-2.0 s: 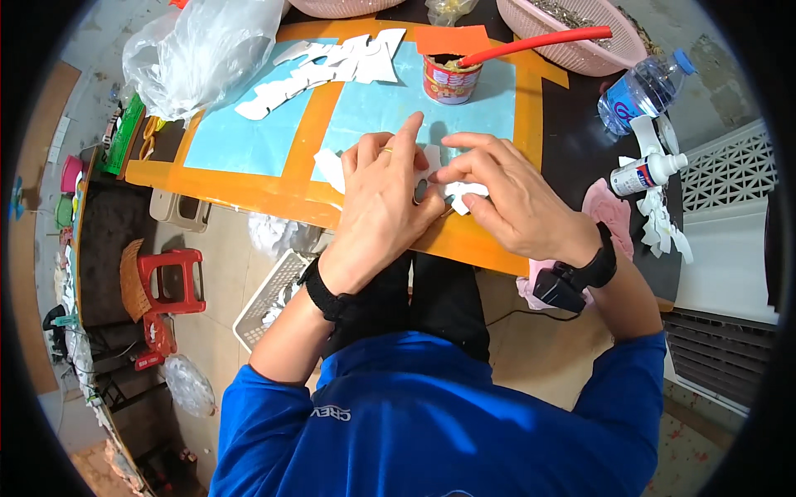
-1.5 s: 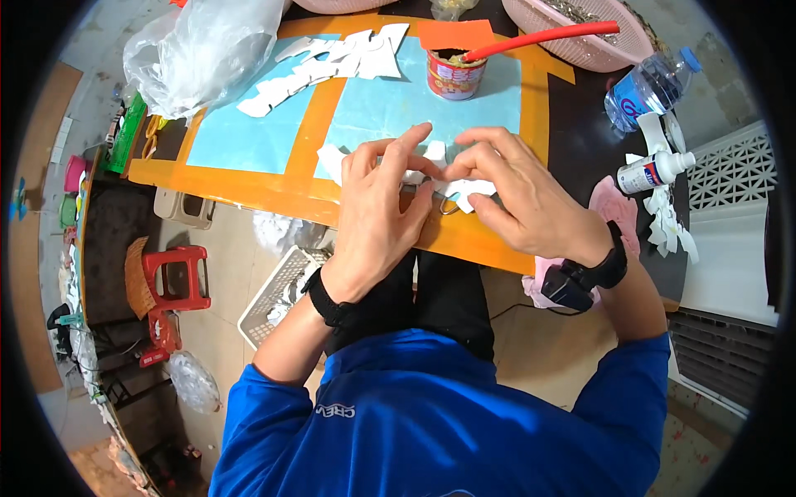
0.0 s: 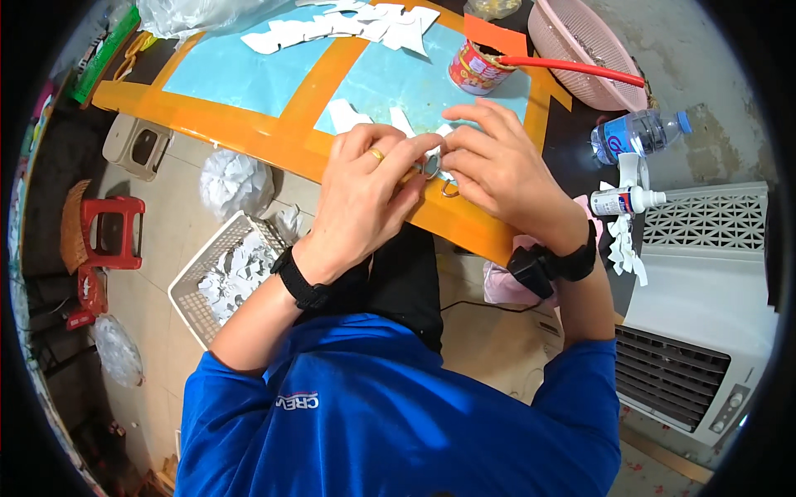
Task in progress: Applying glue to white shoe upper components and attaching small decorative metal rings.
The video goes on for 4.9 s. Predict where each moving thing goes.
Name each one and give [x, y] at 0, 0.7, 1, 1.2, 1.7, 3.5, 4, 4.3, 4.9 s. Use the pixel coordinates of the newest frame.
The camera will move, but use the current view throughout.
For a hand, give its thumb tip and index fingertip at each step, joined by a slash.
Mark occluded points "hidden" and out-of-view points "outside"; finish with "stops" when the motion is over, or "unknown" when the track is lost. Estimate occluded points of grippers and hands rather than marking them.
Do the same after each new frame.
white shoe upper piece with metal rings: [423, 155] [434, 149] [423, 149] [425, 148] [409, 143] [421, 151] [462, 131] [497, 110] [502, 170]
left hand: [409, 178]/[436, 140] [436, 218]/[473, 161] [454, 256]/[474, 173] [455, 257]/[477, 171] [451, 254]/[482, 165] [361, 143]/[337, 87] [425, 116]/[397, 51] [482, 157]/[471, 147] [472, 163]/[462, 162]
right hand: [459, 177]/[458, 165] [508, 176]/[502, 176] [521, 157]/[495, 152] [512, 156]/[478, 135] [486, 171]/[458, 143] [465, 171]/[470, 125] [472, 167]/[468, 135] [503, 140]/[503, 124] [489, 166]/[492, 135]

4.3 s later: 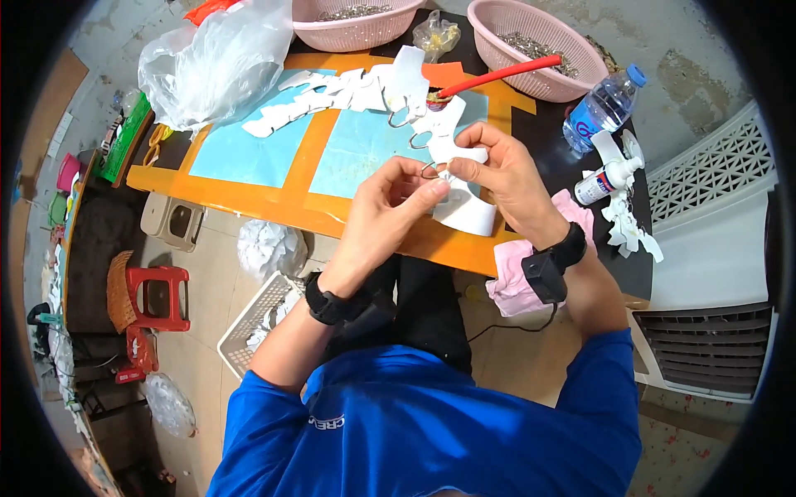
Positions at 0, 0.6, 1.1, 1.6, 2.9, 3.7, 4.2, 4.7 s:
white shoe upper piece with metal rings: [440, 139] [461, 189] [453, 160] [462, 159] [428, 178] [442, 205] [448, 207] [441, 203]
left hand: [436, 183]/[431, 177] [436, 190]/[430, 192] [447, 203]/[441, 202] [442, 195]/[442, 193] [405, 158]/[425, 176] [431, 203]/[439, 191] [438, 199]/[439, 193] [438, 195]/[436, 188]
right hand: [449, 163]/[450, 150] [442, 189]/[441, 162] [450, 161]/[432, 157] [459, 160]/[433, 154] [441, 200]/[432, 143] [459, 194]/[459, 176] [462, 199]/[463, 192] [459, 201]/[459, 197]

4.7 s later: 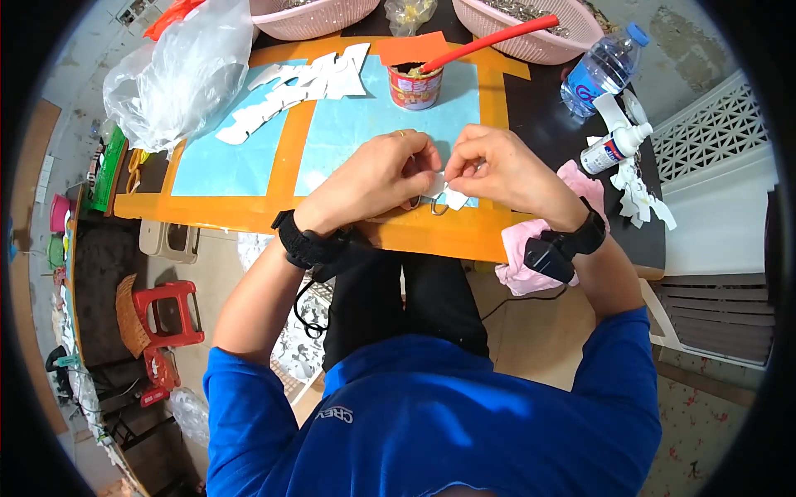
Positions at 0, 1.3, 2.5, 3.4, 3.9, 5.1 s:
white shoe upper piece with metal rings: [438, 188] [442, 192] [434, 195] [407, 180] [417, 180] [352, 198]
left hand: [433, 180]/[430, 172] [436, 181]/[430, 172] [429, 193]/[444, 174] [423, 231]/[447, 194] [407, 207]/[411, 158] [431, 218]/[410, 189]
right hand: [457, 183]/[457, 178] [454, 181]/[462, 179] [456, 186]/[465, 170] [489, 200]/[467, 187] [476, 224]/[461, 192] [429, 219]/[415, 188]

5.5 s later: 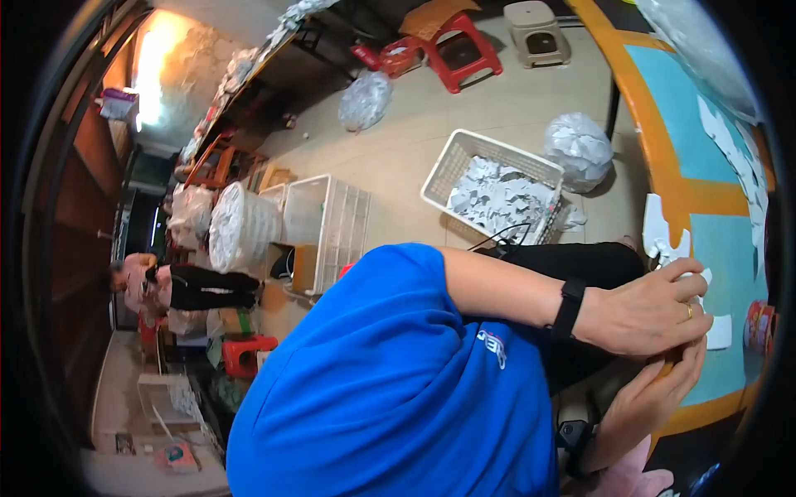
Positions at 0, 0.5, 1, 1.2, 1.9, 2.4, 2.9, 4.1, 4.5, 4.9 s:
white shoe upper piece with metal rings: [678, 255] [684, 257] [680, 259] [691, 310] [688, 289] [694, 311] [693, 306] [691, 301] [693, 313] [698, 300]
left hand: [681, 338]/[696, 320] [668, 350]/[703, 314] [670, 338]/[709, 319] [685, 311]/[720, 297] [676, 257]/[705, 239] [666, 288]/[694, 303] [662, 309]/[697, 309] [687, 257]/[716, 248] [671, 287]/[707, 301] [682, 254]/[723, 253]
right hand: [672, 352]/[697, 329] [676, 359]/[701, 339] [673, 353]/[705, 327] [684, 371]/[710, 348] [678, 368]/[703, 343] [676, 367]/[705, 347] [669, 361]/[698, 338] [689, 360]/[709, 327] [706, 353]/[731, 324] [680, 361]/[715, 330]

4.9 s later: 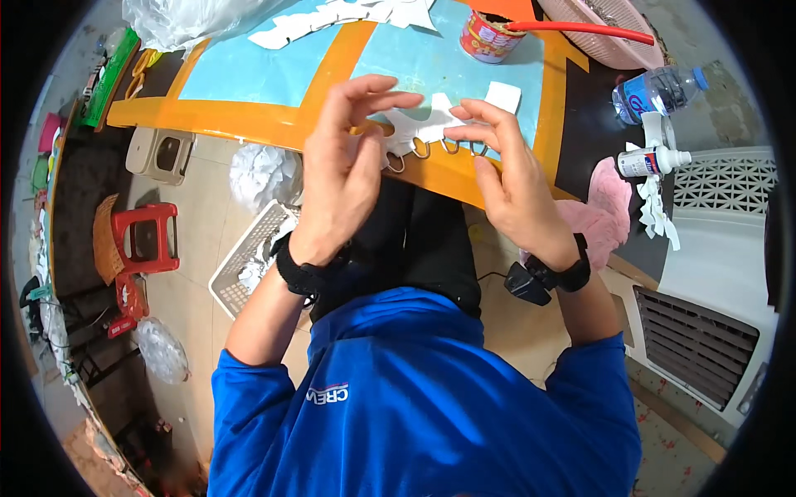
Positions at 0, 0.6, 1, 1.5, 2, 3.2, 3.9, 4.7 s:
white shoe upper piece with metal rings: [425, 128] [412, 126] [406, 134] [412, 131] [418, 131] [457, 97] [459, 109] [450, 81]
left hand: [369, 137]/[388, 82] [394, 167]/[423, 128] [350, 147]/[347, 109] [362, 161]/[368, 131] [388, 155]/[382, 113] [442, 69]/[435, 108] [443, 83]/[441, 99] [421, 51]/[426, 76]
right hand: [483, 160]/[467, 110] [467, 159]/[437, 120] [463, 160]/[431, 123] [475, 141]/[464, 111] [436, 142]/[426, 102] [465, 87]/[471, 62] [461, 87]/[471, 104] [463, 86]/[478, 102]

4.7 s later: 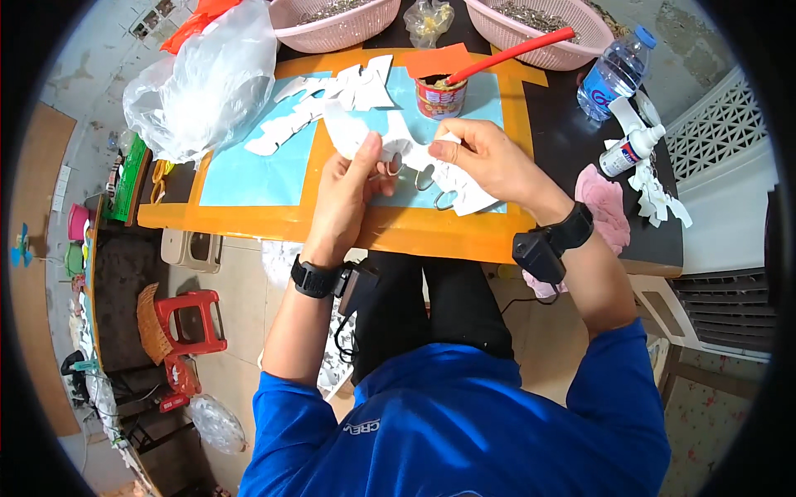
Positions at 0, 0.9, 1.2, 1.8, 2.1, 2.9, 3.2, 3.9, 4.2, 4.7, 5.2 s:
white shoe upper piece with metal rings: [413, 152] [410, 140] [412, 146] [411, 156] [414, 154] [416, 218] [480, 301] [708, 185] [651, 164] stops
plain white shoe upper piece: [333, 84] [333, 84] [333, 84] [333, 84] [333, 84] [333, 84] [333, 84] [333, 84] [333, 84] [339, 89] [359, 234]
left hand: [378, 136]/[392, 154] [427, 169]/[403, 143] [436, 175]/[399, 136] [434, 199]/[403, 157] [436, 193]/[406, 149] [415, 228]/[409, 190] [495, 290]/[496, 257] [504, 254]/[504, 238] [304, 156]/[306, 143] [324, 96]/[325, 82] [328, 231]/[336, 213]
right hand: [426, 151]/[446, 161] [423, 149]/[425, 157] [428, 142]/[426, 164] [430, 134]/[423, 167] [433, 130]/[430, 162] [425, 160]/[449, 92] [520, 282]/[498, 251] [714, 238]/[713, 226] [653, 184]/[657, 172] [675, 198]/[684, 163] [416, 225]/[405, 202]

